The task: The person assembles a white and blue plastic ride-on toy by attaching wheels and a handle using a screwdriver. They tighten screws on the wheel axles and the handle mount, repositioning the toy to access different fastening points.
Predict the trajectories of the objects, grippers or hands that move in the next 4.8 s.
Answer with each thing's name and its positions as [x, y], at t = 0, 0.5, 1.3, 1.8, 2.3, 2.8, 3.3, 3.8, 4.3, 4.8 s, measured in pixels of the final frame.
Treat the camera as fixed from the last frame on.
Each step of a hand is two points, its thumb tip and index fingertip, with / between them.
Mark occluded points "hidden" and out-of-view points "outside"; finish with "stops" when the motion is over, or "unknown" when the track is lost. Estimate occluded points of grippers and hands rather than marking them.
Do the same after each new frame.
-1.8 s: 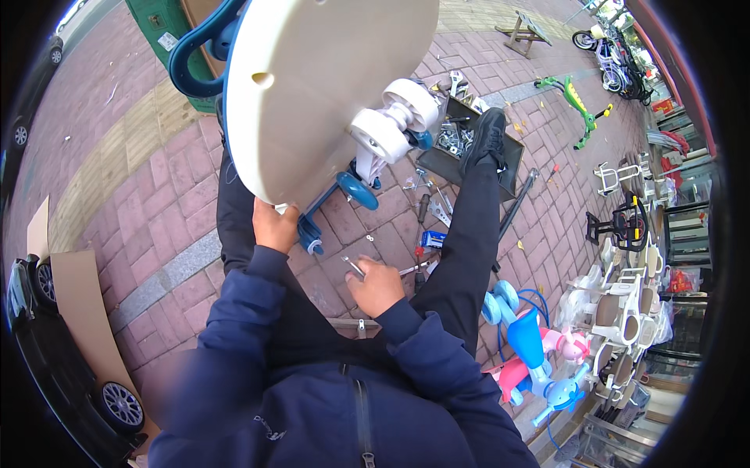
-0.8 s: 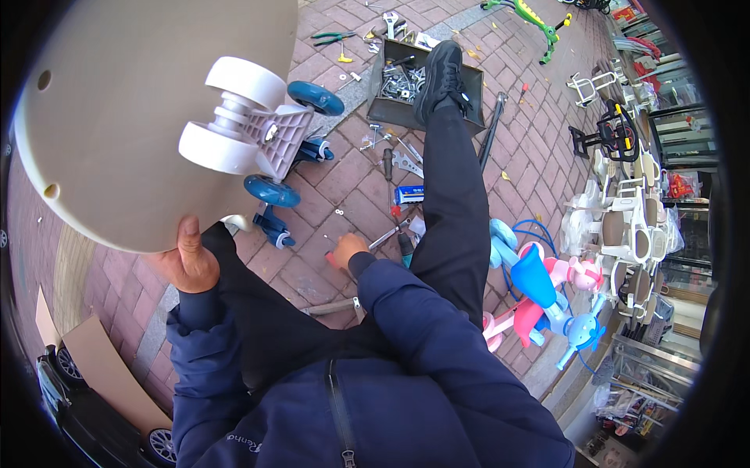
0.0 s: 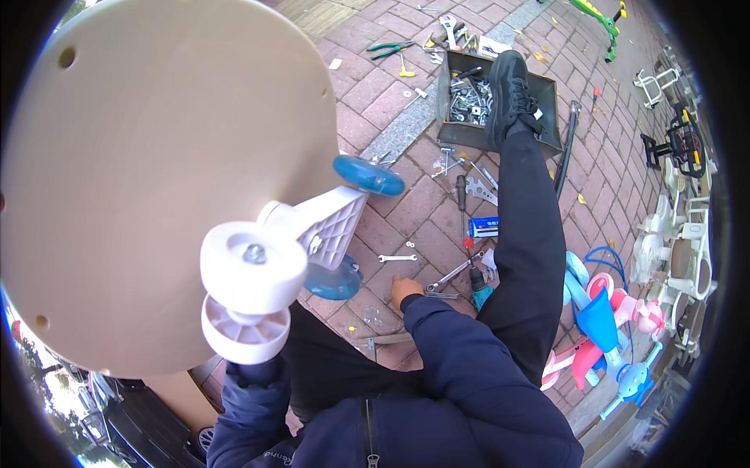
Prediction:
white and blue ride-on toy car: [187, 211] [240, 195] [242, 188] [238, 192] [241, 177] [264, 152] stops
red-handled screwdriver: hidden [427, 305] [362, 338] [352, 352] [362, 328] [373, 287] [372, 275] [367, 286] [370, 275] [369, 276]
left hand: [240, 322]/[195, 300] [268, 282]/[231, 258] [266, 279]/[234, 261] [264, 284]/[230, 264] [268, 275]/[235, 258] [296, 254]/[284, 238] stops
right hand: [394, 287]/[396, 285] [450, 313]/[452, 292] [381, 354]/[386, 334] [366, 370]/[371, 350] [404, 326]/[376, 328] [396, 286]/[385, 286] [380, 277]/[375, 273] [371, 299]/[373, 275] [374, 285]/[374, 272] [377, 281]/[371, 277]

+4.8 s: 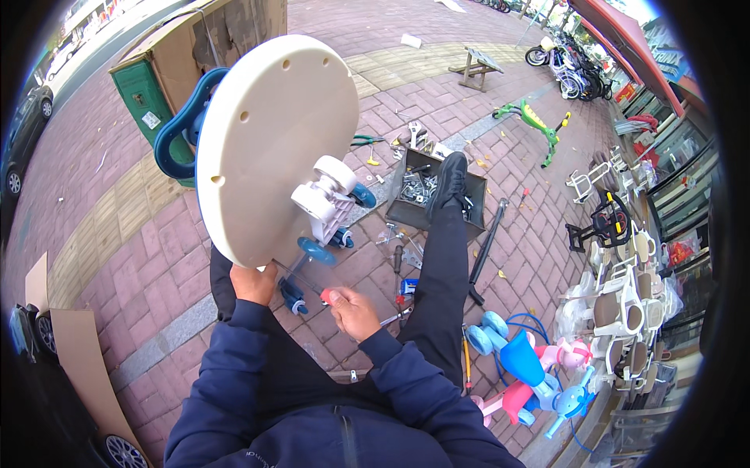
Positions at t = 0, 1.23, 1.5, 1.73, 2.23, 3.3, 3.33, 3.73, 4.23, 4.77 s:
red-handled screwdriver: [322, 292] [370, 246] [368, 245] [370, 247] [364, 245] [398, 173] [400, 173] [438, 146] [430, 118] [433, 110]
left hand: [270, 262]/[266, 248] [252, 174]/[219, 110] [255, 174]/[220, 114] [256, 176]/[221, 116] [257, 173]/[219, 116] [268, 123]/[252, 67] [268, 122]/[251, 67] [274, 99]/[261, 61] [301, 76]/[286, 58] [302, 75]/[289, 54]
right hand: [330, 295]/[323, 297] [390, 259]/[377, 245] [382, 266]/[390, 241] [380, 267]/[388, 238] [373, 265]/[380, 235] [412, 173]/[409, 163] [419, 167]/[407, 165] [475, 136]/[441, 153] [439, 149]/[446, 105] [444, 124]/[445, 96]

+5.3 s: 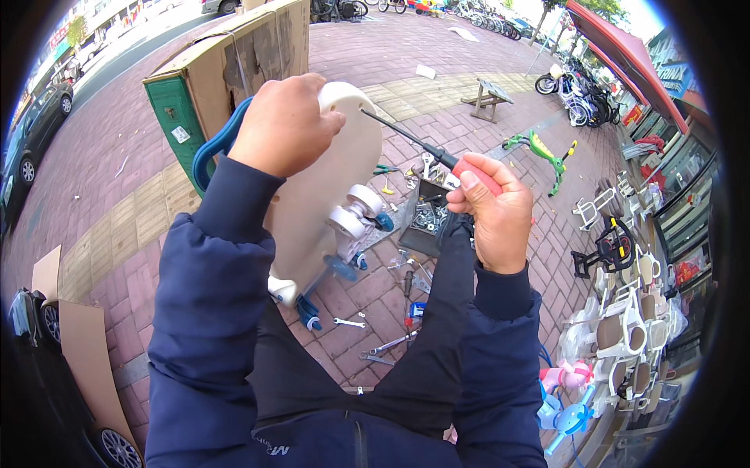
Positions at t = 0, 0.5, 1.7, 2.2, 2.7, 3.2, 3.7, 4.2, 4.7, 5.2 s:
white and blue ride-on toy car: [316, 193] [318, 192] [319, 193] [316, 195] [306, 202] [292, 205] [284, 202] [273, 201] stops
red-handled screwdriver: [455, 165] [453, 146] [443, 149] [443, 152] [445, 181] [427, 189] [409, 182] [409, 185] [389, 235] [408, 222]
left hand: [336, 111]/[322, 99] [333, 111]/[319, 103] [334, 115]/[322, 92] [335, 112]/[319, 92] [304, 125]/[296, 94] [289, 134]/[286, 101] [280, 128]/[273, 96] [254, 125]/[250, 96] [236, 122]/[230, 90] [257, 127]/[248, 93]
right hand: [466, 172]/[464, 157] [462, 153]/[456, 147] [444, 162]/[451, 147] [451, 144]/[442, 159] [449, 182]/[450, 181] [431, 212]/[447, 186] [408, 206]/[424, 175] [415, 206]/[425, 181] [390, 247]/[398, 230] [408, 230]/[408, 221]

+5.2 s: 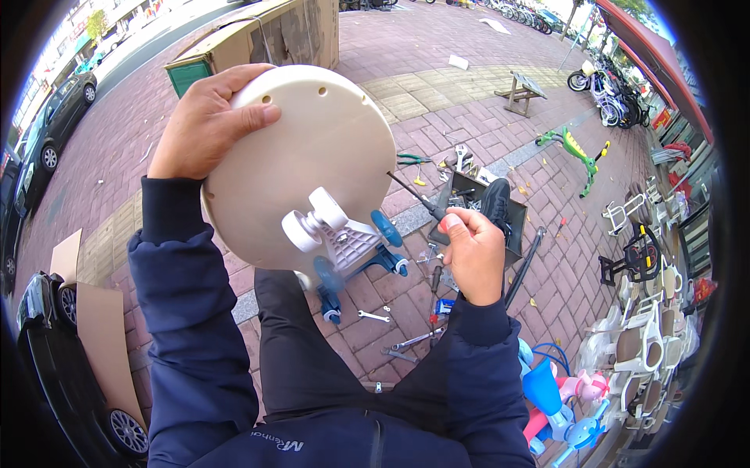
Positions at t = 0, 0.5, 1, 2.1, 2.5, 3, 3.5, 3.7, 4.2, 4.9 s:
white and blue ride-on toy car: [299, 187] [302, 186] [301, 186] [297, 189] [252, 193] [233, 185] [260, 190] [269, 189] [274, 192] [335, 195]
red-handled screwdriver: [443, 218] [442, 219] [434, 230] [417, 224] [398, 228] [386, 220] [397, 217] [388, 211] [399, 212] [453, 265]
left hand: [285, 110]/[275, 75] [284, 107]/[280, 79] [281, 106]/[276, 77] [250, 106]/[247, 74] [151, 113]/[154, 83] [134, 109]/[140, 83] [164, 106]/[163, 75] [175, 105]/[173, 74] [181, 111]/[181, 76] [297, 140]/[268, 88]
right hand: [443, 226]/[444, 217] [446, 222]/[457, 213] [433, 239]/[444, 227] [413, 241]/[426, 223] [391, 243]/[408, 230] [383, 226]/[394, 221] [393, 235]/[400, 222] [386, 236]/[393, 221] [394, 226]/[403, 211] [453, 268]/[457, 260]

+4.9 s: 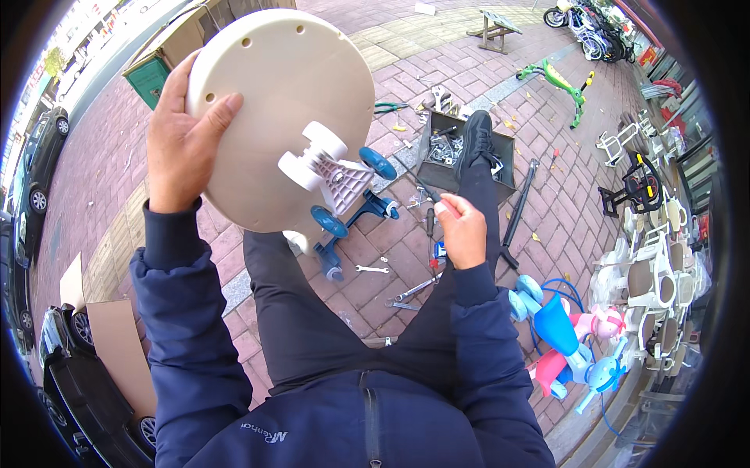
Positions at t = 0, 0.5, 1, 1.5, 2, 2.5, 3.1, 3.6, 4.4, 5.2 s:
white and blue ride-on toy car: [287, 143] [337, 141] [359, 127] [365, 130] [362, 131] stops
red-handled screwdriver: [438, 201] [413, 264] [408, 274] [383, 271] [371, 268] [371, 272] [368, 269] [368, 268] stops
left hand: [237, 97]/[204, 59] [317, 193]/[289, 166] [328, 228]/[313, 207] [321, 231]/[312, 208] [327, 229]/[319, 209] stops
right hand: [438, 205]/[442, 196] [411, 266]/[415, 258] [406, 278]/[411, 272] [382, 278]/[384, 268] [370, 276]/[373, 257] [375, 268]/[367, 262] [365, 273]/[367, 259] [363, 276]/[372, 260] [372, 261]/[364, 262] [362, 266]/[368, 253]

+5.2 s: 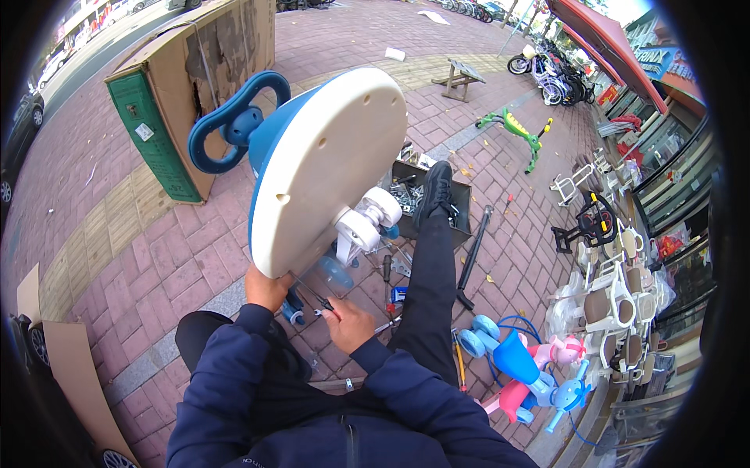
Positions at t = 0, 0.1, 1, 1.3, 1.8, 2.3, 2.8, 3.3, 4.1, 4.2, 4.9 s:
white and blue ride-on toy car: [325, 179] [325, 180] [325, 179] [326, 180] [330, 176] [330, 177] [338, 174] [341, 176] [337, 177] stops
red-handled screwdriver: [330, 308] [331, 307] [327, 302] [328, 305] [332, 311] [323, 314] [316, 310] [320, 309] [317, 307] [317, 307] [310, 302]
left hand: [289, 275]/[285, 258] [288, 275]/[284, 258] [287, 275]/[280, 258] [286, 275]/[280, 259] [280, 284]/[267, 258] stops
right hand: [325, 312]/[330, 298] [325, 310]/[327, 299] [324, 305]/[322, 297] [320, 305]/[324, 297] [324, 315]/[327, 325] [313, 316]/[320, 318] [313, 305]/[311, 301] [328, 305]/[321, 308] [319, 310]/[319, 302] [318, 310]/[318, 303] [307, 304]/[313, 307]

